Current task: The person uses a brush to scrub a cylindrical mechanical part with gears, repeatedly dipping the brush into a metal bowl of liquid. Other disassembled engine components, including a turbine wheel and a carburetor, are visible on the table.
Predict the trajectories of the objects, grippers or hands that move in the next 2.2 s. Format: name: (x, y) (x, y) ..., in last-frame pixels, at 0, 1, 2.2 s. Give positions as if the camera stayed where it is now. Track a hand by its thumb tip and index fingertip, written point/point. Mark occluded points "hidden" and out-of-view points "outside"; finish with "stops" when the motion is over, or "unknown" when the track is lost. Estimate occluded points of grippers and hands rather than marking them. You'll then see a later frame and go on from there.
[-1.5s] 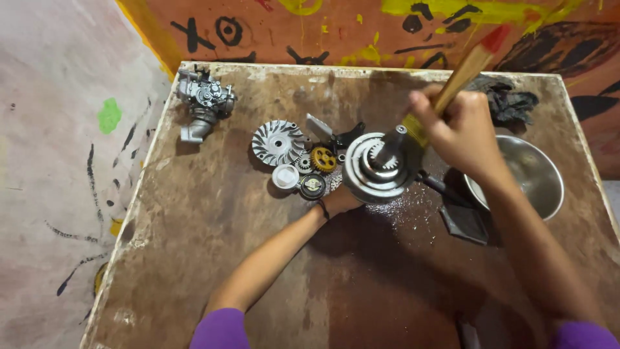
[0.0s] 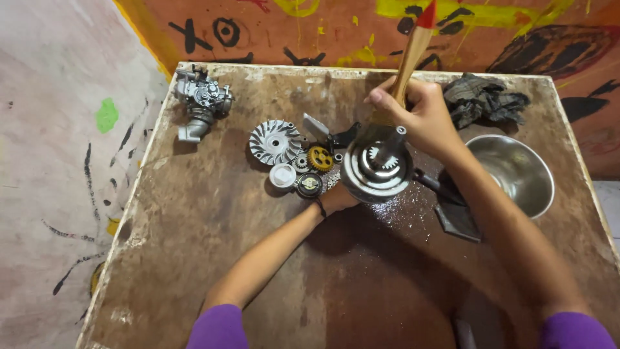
wooden paintbrush with red tip: (405, 76) (392, 135) (472, 177)
cylindrical metal crankshaft with gear: (378, 168) (381, 175) (359, 151)
left hand: (377, 189)/(384, 177) (378, 189)/(384, 182) (370, 181)/(375, 167)
right hand: (375, 95)/(373, 99) (360, 167)/(357, 160) (443, 169)/(431, 159)

